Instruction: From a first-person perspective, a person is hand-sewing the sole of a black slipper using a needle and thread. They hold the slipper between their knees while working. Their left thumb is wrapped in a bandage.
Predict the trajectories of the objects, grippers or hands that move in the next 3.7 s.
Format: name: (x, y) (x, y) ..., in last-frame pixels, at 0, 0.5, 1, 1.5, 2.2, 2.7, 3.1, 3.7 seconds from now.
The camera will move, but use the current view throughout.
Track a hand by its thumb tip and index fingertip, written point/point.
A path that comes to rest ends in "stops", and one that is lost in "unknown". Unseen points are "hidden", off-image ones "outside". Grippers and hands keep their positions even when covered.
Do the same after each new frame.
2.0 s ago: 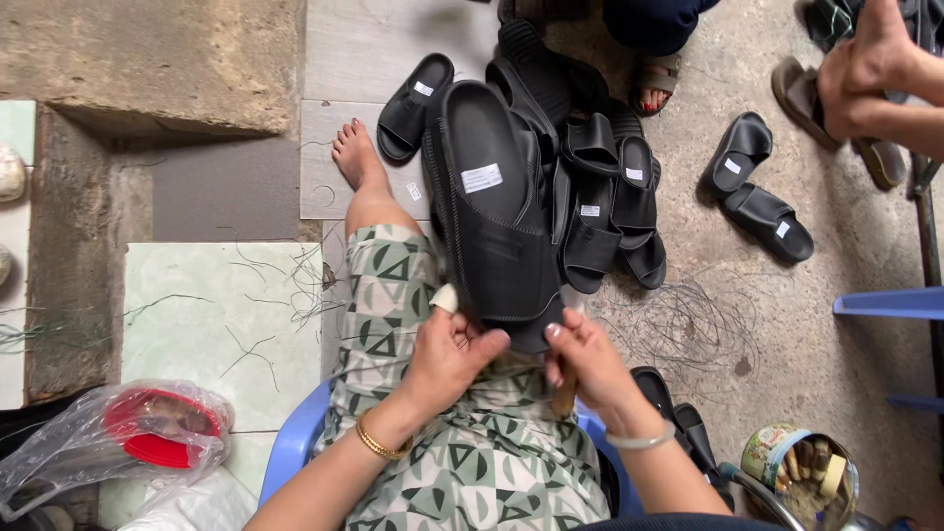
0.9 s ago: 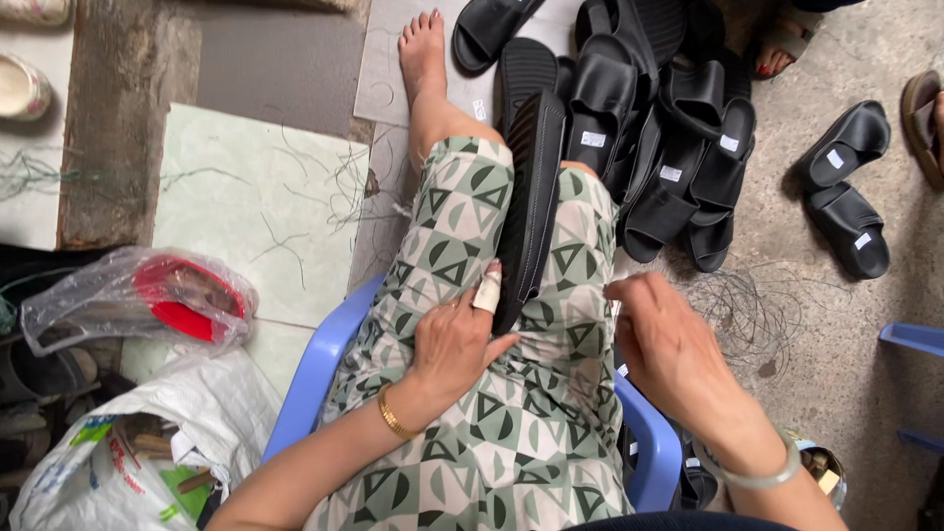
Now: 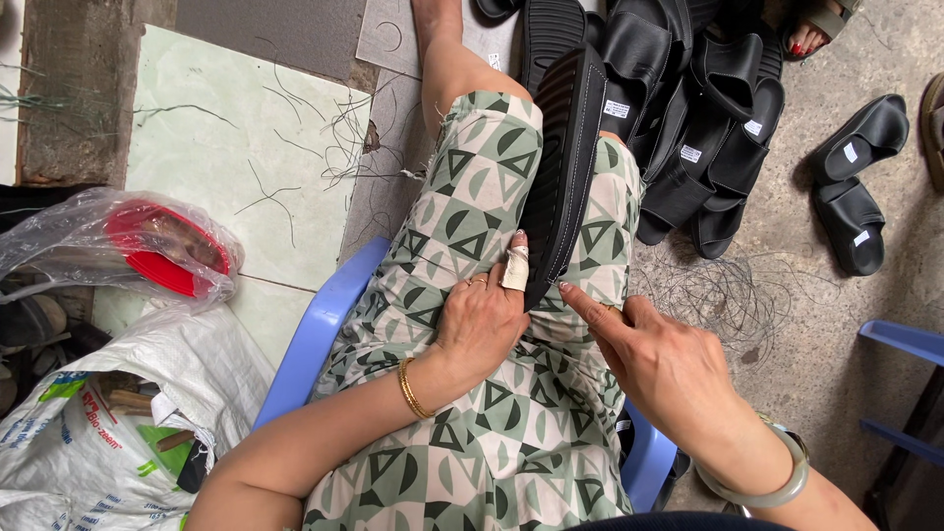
wooden-handled sewing awl: (617, 316) (589, 309) (572, 303) (596, 303) (583, 300) (665, 380) (699, 299) (650, 195)
long sewing thread: hidden hidden hidden hidden (532, 274) (469, 263) (468, 276) (571, 272)
left hand: (513, 307)/(517, 241) (519, 297)/(515, 247) (511, 294)/(510, 246) (559, 335)/(545, 348) (518, 302)/(530, 270) (322, 265)/(321, 241) (108, 268)/(96, 267) (561, 318)/(535, 228)
right hand: (600, 347)/(572, 295) (587, 332)/(558, 280) (557, 319)/(551, 302) (547, 351)/(539, 348) (573, 314)/(577, 265) (653, 389)/(624, 393) (761, 257)/(768, 219) (606, 173)/(612, 187)

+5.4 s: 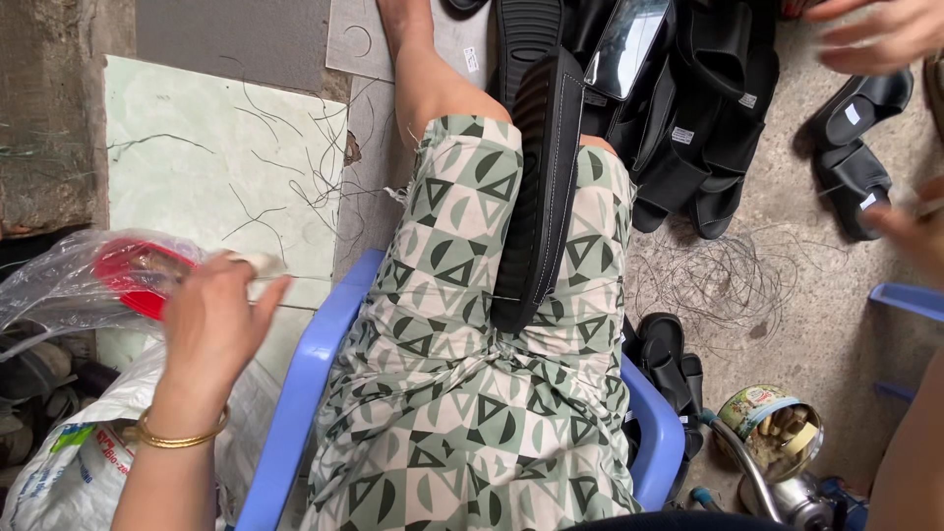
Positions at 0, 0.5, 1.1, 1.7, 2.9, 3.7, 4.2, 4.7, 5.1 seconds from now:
wooden-handled sewing awl: hidden (590, 328) (590, 315) (560, 313) (599, 329) (585, 339) (646, 339) (587, 324) (588, 322)
long sewing thread: (472, 294) (576, 293) (576, 293) (509, 294) (547, 305) (533, 313) (496, 284) (564, 149) (564, 149)
left hand: (289, 286)/(260, 287) (516, 344)/(537, 236) (523, 337)/(544, 236) (481, 308)/(474, 323) (551, 351)/(505, 257) (511, 289)/(532, 260) (365, 84)/(385, 108) (515, 349)/(535, 233) (519, 337)/(541, 231)
right hand: (864, 211)/(916, 196) (596, 351)/(557, 304) (591, 337)/(553, 301) (559, 330)/(549, 291) (585, 334)/(576, 329) (562, 358)/(558, 314) (667, 319)/(662, 348) (584, 349)/(553, 299) (605, 344)/(553, 299)

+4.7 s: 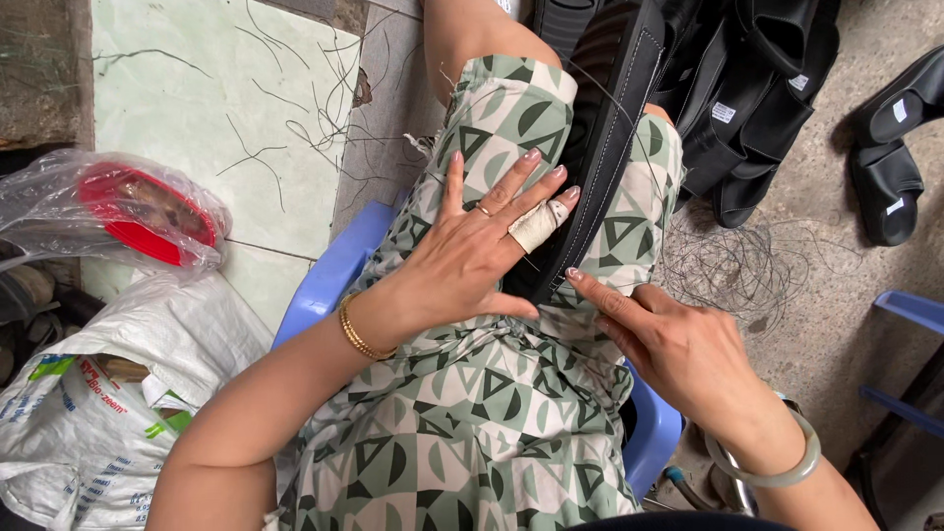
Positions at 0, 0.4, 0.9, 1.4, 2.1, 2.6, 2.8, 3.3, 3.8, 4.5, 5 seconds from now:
wooden-handled sewing awl: (614, 307) (613, 304) (594, 292) (592, 295) (672, 308) (663, 321) (659, 326) (648, 340) (623, 297) (585, 282) (586, 283)
long sewing thread: (619, 112) (619, 112) (537, 264) (533, 275) (535, 258) (532, 259) (535, 256) (530, 248) (611, 146) (611, 146) (546, 260)
left hand: (533, 325)/(575, 204) (537, 313)/(580, 201) (506, 279)/(490, 294) (511, 270)/(505, 266) (442, 238)/(443, 220) (349, 180)/(357, 165) (348, 119)/(363, 146) (321, 1)/(314, 37) (544, 310)/(579, 188) (543, 301)/(582, 184) (528, 304)/(522, 306)
right hand: (607, 332)/(581, 277) (628, 329)/(578, 277) (579, 310)/(585, 257) (592, 308)/(573, 262) (639, 308)/(651, 318) (880, 271)/(886, 268) (755, 276)/(746, 228) (676, 289)/(682, 326) (613, 320)/(586, 265) (578, 295)/(578, 267) (589, 302)/(575, 255)

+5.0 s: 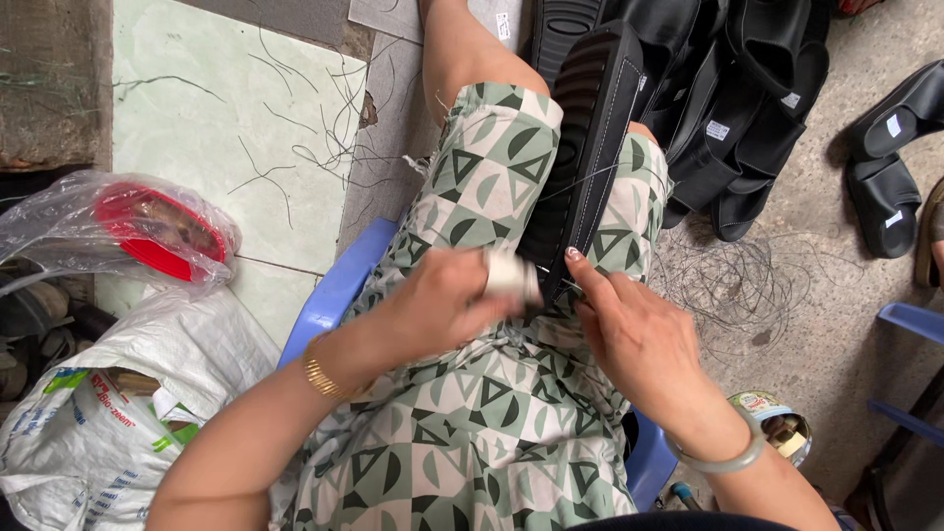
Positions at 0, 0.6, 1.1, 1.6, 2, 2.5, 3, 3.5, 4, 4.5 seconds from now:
wooden-handled sewing awl: (583, 294) (657, 374) (668, 333) (680, 288) (742, 302) (623, 293) (625, 289) (587, 286) (596, 284) (605, 296)
left hand: (525, 313)/(520, 315) (516, 279)/(490, 268) (447, 247)/(432, 245) (352, 73)/(367, 101) (368, 71)/(364, 99) (545, 319)/(573, 191) (547, 312)/(585, 197) (551, 311)/(581, 199) (533, 279)/(520, 279) (551, 282)/(545, 274)
right hand: (586, 311)/(571, 267) (637, 389)/(643, 382) (612, 286)/(619, 288) (643, 277)/(647, 293) (730, 275)/(733, 256) (617, 319)/(585, 269) (656, 311)/(584, 267) (579, 302)/(586, 275) (588, 297)/(585, 255) (597, 304)/(579, 259)

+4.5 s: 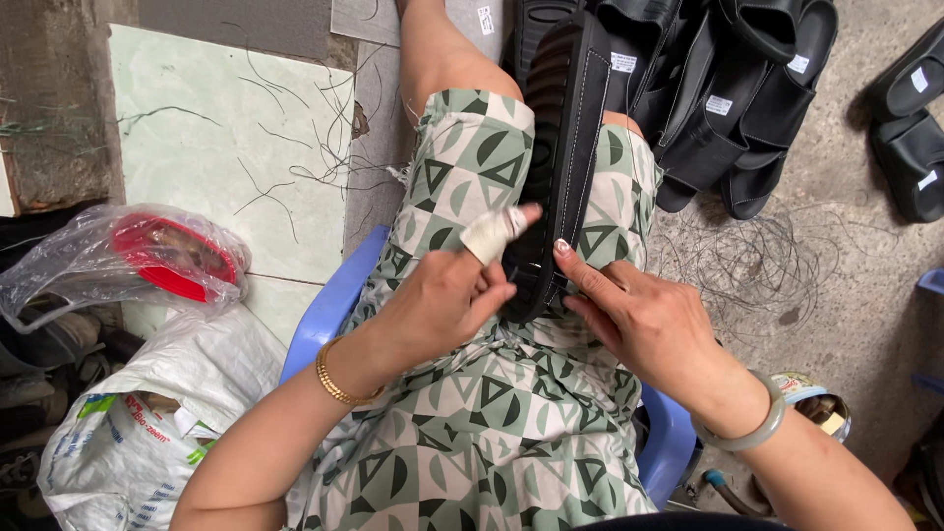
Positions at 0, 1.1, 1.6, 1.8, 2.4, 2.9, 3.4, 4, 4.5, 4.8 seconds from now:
black slipper with white stitching: (558, 167) (548, 162) (577, 189) (579, 246) (550, 255) (550, 255) (557, 247) (567, 234) (553, 253) (561, 249)
wooden-handled sewing awl: (588, 296) hidden (607, 300) (617, 392) (604, 386) (611, 361) (604, 373) (599, 354) (563, 371) (558, 365)
long sewing thread: (528, 267) (513, 269) (563, 311) (552, 358) (553, 362) (514, 311) (511, 332) (511, 332) (511, 332) (513, 345)
left hand: (521, 290)/(516, 282) (462, 308)/(453, 263) (551, 334)/(525, 250) (537, 376)/(524, 303) (517, 309)/(533, 296) (403, 47)/(422, 79) (522, 380)/(531, 254) (525, 386)/(561, 262) (489, 365)/(493, 310) (486, 409)/(501, 391)
right hand: (582, 305)/(559, 260) (651, 340)/(643, 351) (581, 333)/(572, 323) (587, 399)/(578, 391) (572, 394)/(579, 375) (578, 353)/(600, 369) (604, 396)/(567, 346) (600, 376)/(562, 342) (549, 392)/(556, 348) (560, 383)/(550, 334)

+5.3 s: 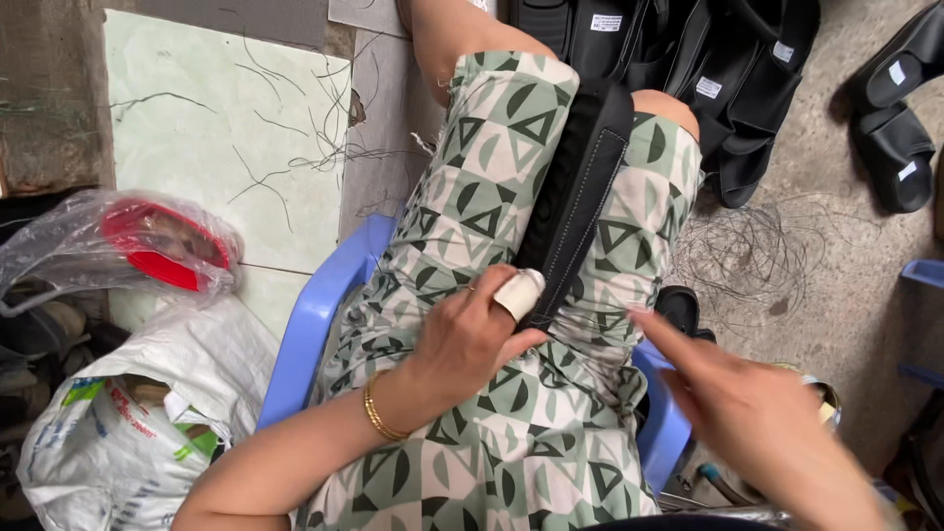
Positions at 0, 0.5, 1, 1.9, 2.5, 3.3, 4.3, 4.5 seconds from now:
black slipper with white stitching: (575, 207) (556, 206) (556, 206) (556, 206) (563, 197) (542, 207) (554, 201) (553, 200)
wooden-handled sewing awl: (580, 328) (599, 331) hidden hidden (600, 319) (576, 319) (622, 371) (601, 314)
long sewing thread: (578, 317) (544, 320) (503, 295) (475, 272) (508, 289) (505, 297) (561, 336) (543, 311)
left hand: (543, 346)/(500, 325) (482, 325)/(448, 341) (431, 251)/(459, 232) (380, 200)/(366, 157) (527, 343)/(551, 208) (496, 312)/(495, 272) (528, 348)/(474, 349) (509, 336)/(464, 343)
right hand: (654, 384)/(629, 311) (576, 337)/(570, 331) (823, 268)/(832, 251) (646, 334)/(631, 284) (602, 342)/(562, 292) (564, 340)/(563, 281) (608, 374)/(623, 383) (569, 325)/(568, 309)

